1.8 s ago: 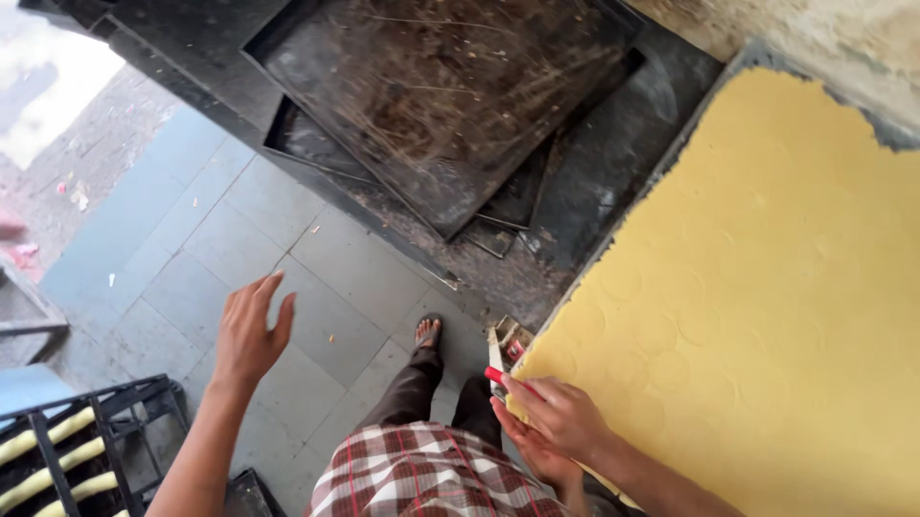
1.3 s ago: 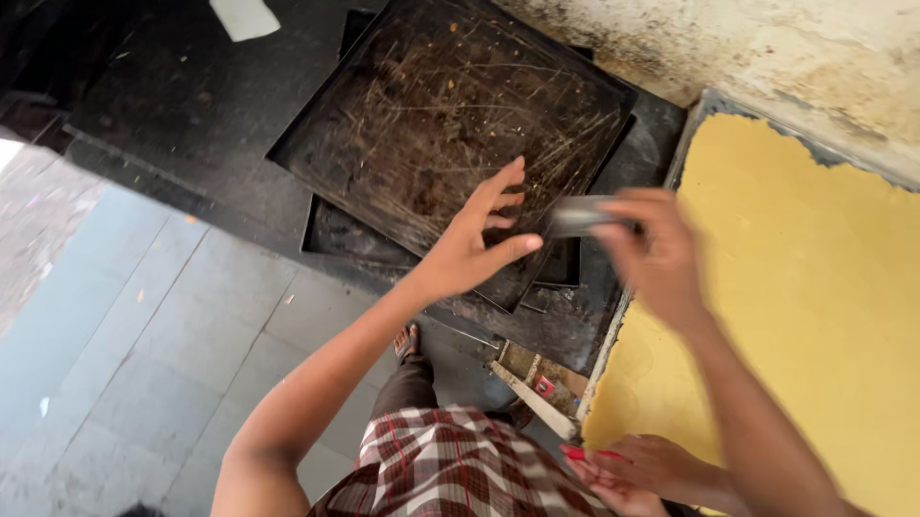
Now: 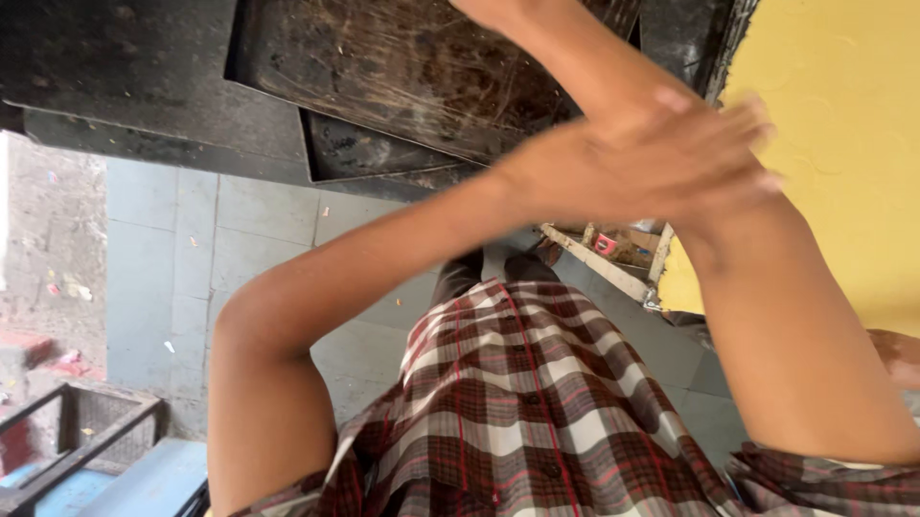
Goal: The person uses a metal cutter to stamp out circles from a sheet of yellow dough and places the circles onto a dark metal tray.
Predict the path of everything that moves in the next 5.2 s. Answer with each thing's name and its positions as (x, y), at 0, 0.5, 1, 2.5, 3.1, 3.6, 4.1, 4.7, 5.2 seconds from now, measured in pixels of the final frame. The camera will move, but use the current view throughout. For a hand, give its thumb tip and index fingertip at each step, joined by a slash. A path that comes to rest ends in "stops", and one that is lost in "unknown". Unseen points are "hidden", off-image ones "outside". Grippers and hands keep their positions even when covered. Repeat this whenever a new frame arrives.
metal cylindrical cutter: hidden hidden outside outside outside (582, 2) (788, 314) (608, 311) (620, 297)
dark scratched metal tray: (410, 57) (410, 57) (410, 57) (410, 57) (410, 57) (410, 57) (445, 7) (444, 88) (430, 93)
left hand: (661, 182)/(731, 177) (647, 94)/(678, 43) outside outside outside outside outside (517, 214)/(503, 173) (518, 228)/(511, 187)

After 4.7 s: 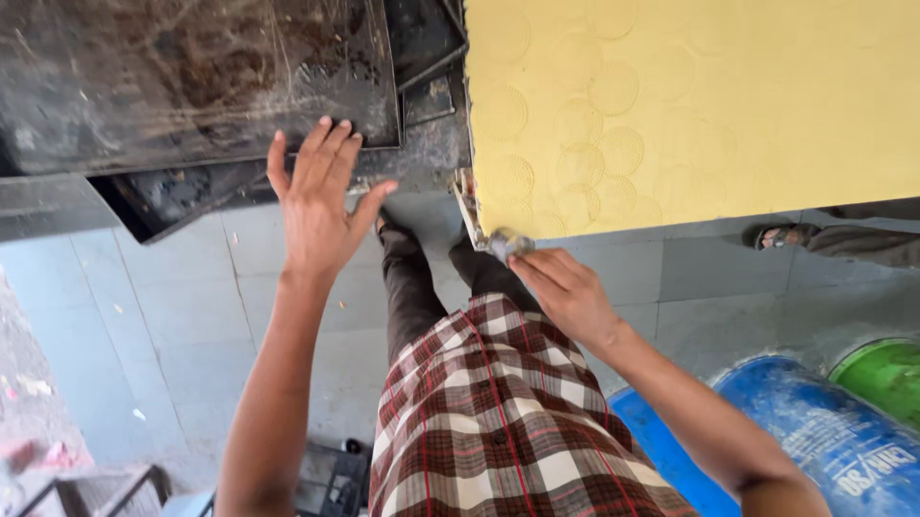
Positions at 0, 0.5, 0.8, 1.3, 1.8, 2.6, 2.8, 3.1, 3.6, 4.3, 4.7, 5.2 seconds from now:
metal cylindrical cutter: (507, 244) (523, 224) (512, 224) (403, 88) (524, 133) (515, 181) (516, 134) (341, 13) (513, 161) outside (542, 42) (496, 127)
dark scratched metal tray: (194, 65) (223, 81) (180, 18) stops
yellow dough circle: hidden hidden hidden (392, 112) (353, 128) (366, 131) stops
yellow dough circle: hidden hidden hidden hidden hidden hidden (504, 147) (353, 66) (373, 85) (351, 74) stops
yellow dough circle: hidden hidden hidden hidden hidden hidden hidden hidden hidden outside (350, 37) (346, 20)
left hand: (392, 179)/(358, 140) (401, 193)/(373, 153) (406, 196)/(384, 155) (330, 143)/(282, 80) (378, 153)/(331, 38) (354, 130)/(296, 48) (353, 127)/(282, 34) (360, 121)/(267, 14) (392, 116)/(318, 3) (351, 67)/outside (380, 69)/outside (359, 62)/outside
right hand: (530, 273)/(514, 257) (533, 260)/(517, 239) (523, 249)/(509, 235) (452, 102)/(448, 108) (544, 160)/(543, 152) (524, 196)/(517, 184) (533, 126)/(527, 135) (400, 34)/(411, 38) (531, 193)/(519, 179) outside (569, 77)/(566, 75) (509, 160)/(496, 143)

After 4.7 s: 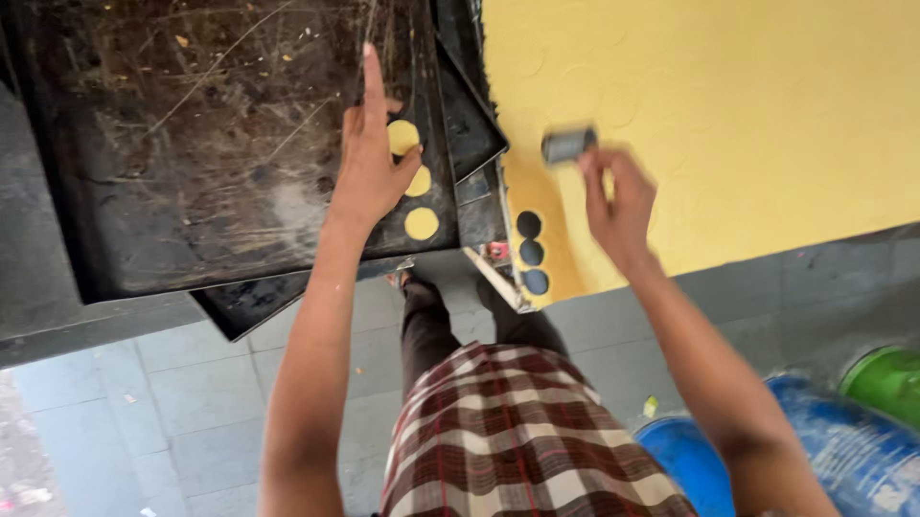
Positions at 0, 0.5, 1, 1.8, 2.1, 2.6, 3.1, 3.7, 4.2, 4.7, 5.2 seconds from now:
metal cylindrical cutter: (569, 145) (517, 206) (404, 42) (560, 181) (571, 201) (544, 179) (500, 159) outside (545, 146) (502, 65) outside
dark scratched metal tray: (237, 122) (237, 122) (237, 122) (237, 122) (237, 122) (254, 92) (247, 84) stops
yellow dough circle: hidden hidden (363, 42) (411, 80) (408, 103) (409, 73) stops
yellow dough circle: hidden hidden hidden hidden hidden hidden hidden (395, 22) (416, 28) outside outside
yellow dough circle: hidden hidden hidden hidden hidden hidden hidden hidden hidden (497, 73) outside
left hand: (414, 152)/(369, 59) (398, 147)/(330, 76) (381, 120)/(291, 32) (380, 91)/(342, 1) (361, 112)/(322, 31) (444, 27)/outside (352, 145)/(315, 98) (388, 51)/outside (419, 52)/outside (336, 75)/(226, 22) (407, 11)/outside
right hand: (583, 163)/(580, 161) (526, 226)/(514, 212) (430, 43)/(434, 59) (571, 198)/(571, 191) (582, 217)/(582, 211) (558, 205)/(551, 192) (518, 182)/(499, 171) outside (552, 171)/(547, 159) (507, 39)/(511, 65) outside

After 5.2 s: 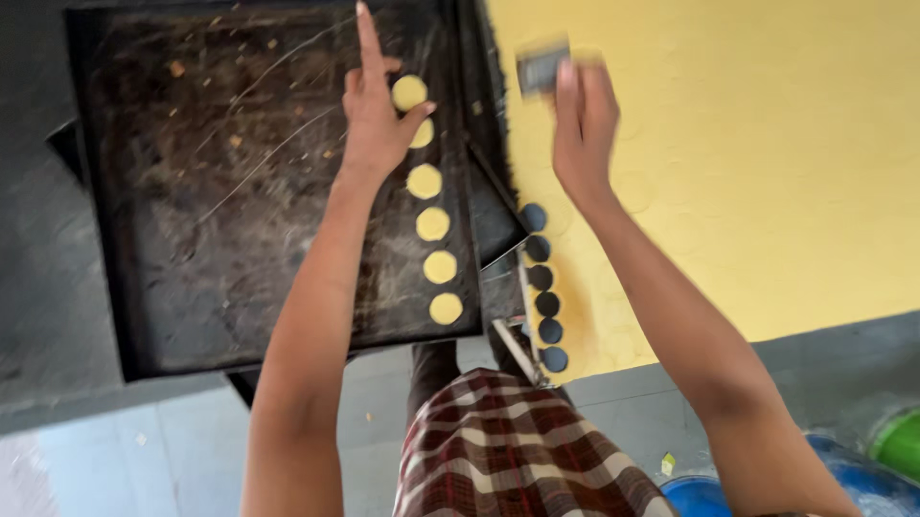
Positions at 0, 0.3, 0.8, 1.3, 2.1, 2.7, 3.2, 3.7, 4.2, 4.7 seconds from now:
metal cylindrical cutter: (543, 69) (558, 207) (522, 160) (502, 154) (467, 145) (536, 172) (506, 122) (389, 237) (550, 76) (477, 93)
yellow dough circle: (410, 93) (428, 103) (400, 97) stops
yellow dough circle: hidden hidden (509, 173) (426, 48) hidden hidden hidden hidden hidden (417, 49)
yellow dough circle: hidden hidden hidden hidden (457, 165) (387, 303) (376, 297) (397, 310) stops
yellow dough circle: hidden hidden hidden hidden hidden hidden hidden (373, 280) (391, 248) (399, 268)
left hand: (425, 104)/(372, 26) (436, 104)/(384, 28) (417, 141)/(356, 71) (431, 61)/(391, 18) (338, 277)/(240, 237) (406, 303)/(353, 226) (384, 300)/(301, 248) (403, 288)/(313, 233) (402, 263)/(335, 204) (398, 268)/(308, 221)
right hand: (566, 77)/(565, 99) (569, 225)/(562, 215) (527, 134)/(526, 152) (536, 14)/(539, 38) (468, 125)/(481, 142) (546, 176)/(548, 174) (510, 130)/(499, 127) (402, 220)/(414, 222) (556, 96)/(551, 92) (485, 62)/(494, 85)

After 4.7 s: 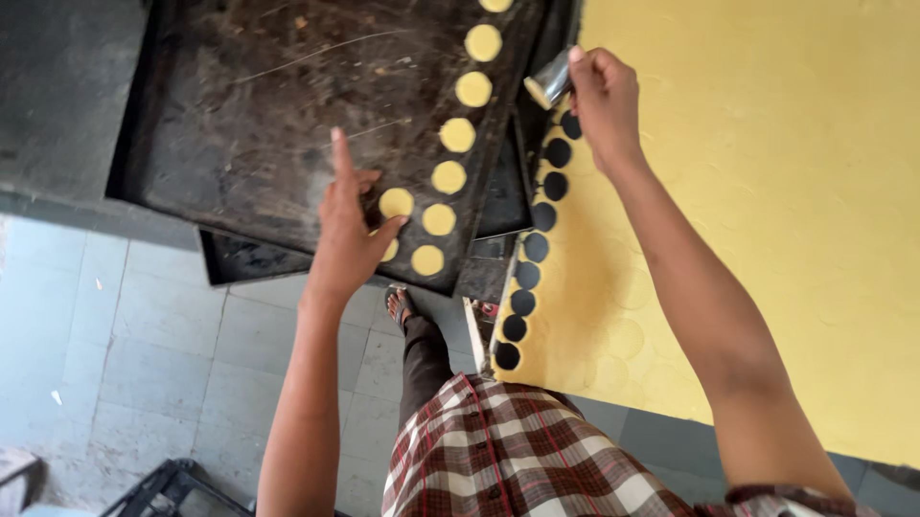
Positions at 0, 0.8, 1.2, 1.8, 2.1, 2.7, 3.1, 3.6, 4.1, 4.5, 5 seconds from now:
metal cylindrical cutter: (552, 79) (640, 43) (569, 53) (671, 58) (632, 26) (470, 52) (675, 13) outside outside outside outside
yellow dough circle: (536, 93) (404, 168) (429, 187) stops
yellow dough circle: hidden hidden (555, 67) (419, 147) (437, 152) stops
yellow dough circle: hidden hidden hidden hidden hidden (456, 87) (440, 100) (452, 112) stops
yellow dough circle: hidden hidden hidden hidden hidden hidden hidden outside (472, 69) (483, 63) (461, 65)
left hand: (402, 220)/(332, 134) (404, 191)/(357, 98) (399, 182)/(319, 101) (428, 162)/(389, 72) (433, 158)/(372, 65) (446, 127)/(382, 26) (442, 122)/(401, 19) (426, 114)/(330, 20) (482, 91)/outside (489, 90)/outside (460, 64)/outside
right hand: (574, 49)/(572, 78) (643, 77)/(629, 64) (594, 14)/(583, 37) (678, 67)/(672, 67) (649, 41)/(628, 33) (494, 33)/(491, 39) (673, 34)/(668, 29) outside outside outside outside

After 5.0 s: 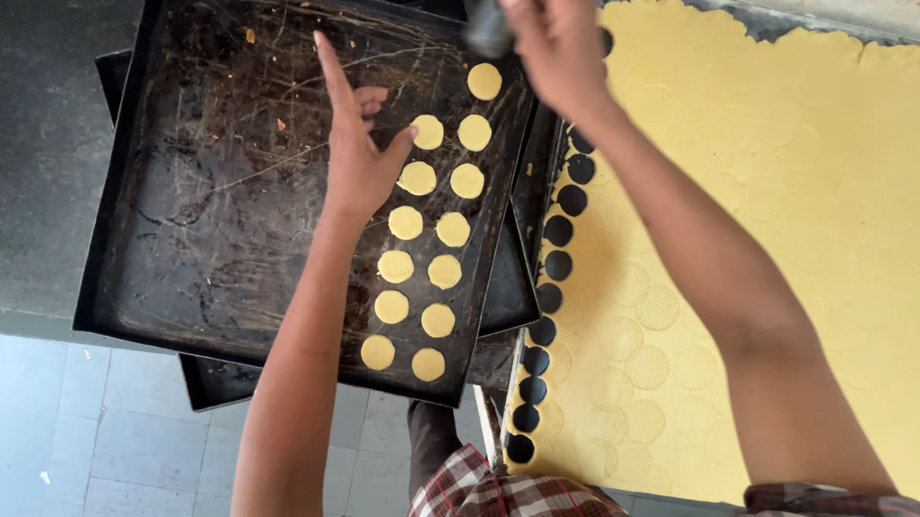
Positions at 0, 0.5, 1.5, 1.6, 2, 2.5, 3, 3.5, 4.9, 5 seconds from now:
metal cylindrical cutter: (489, 26) (600, 24) (431, 192) (351, 278) (558, 308) (538, 420) (448, 313) (538, 333) (564, 340) (557, 378)
yellow dough circle: hidden hidden (429, 216) (346, 297) (350, 318) (324, 304) stops
yellow dough circle: hidden hidden hidden hidden hidden hidden (435, 321) (332, 263) stops
left hand: (412, 133)/(317, 53) (421, 109)/(367, 5) (317, 321)/(223, 256) (322, 333)/(238, 263) (367, 327)/(320, 249) (350, 308)/(270, 260) (298, 298)/(193, 243) (346, 279)/(298, 198) (338, 241)/(296, 155) (336, 235)/(297, 153)
right hand: (514, 5)/(512, 12) (635, 18)/(631, 18) (441, 162)/(442, 180) (350, 258)/(360, 262) (566, 321)/(568, 328) (542, 451)/(534, 432) (474, 302)/(468, 322) (544, 348)/(549, 347) (568, 356)/(573, 356) (562, 403)/(560, 394)

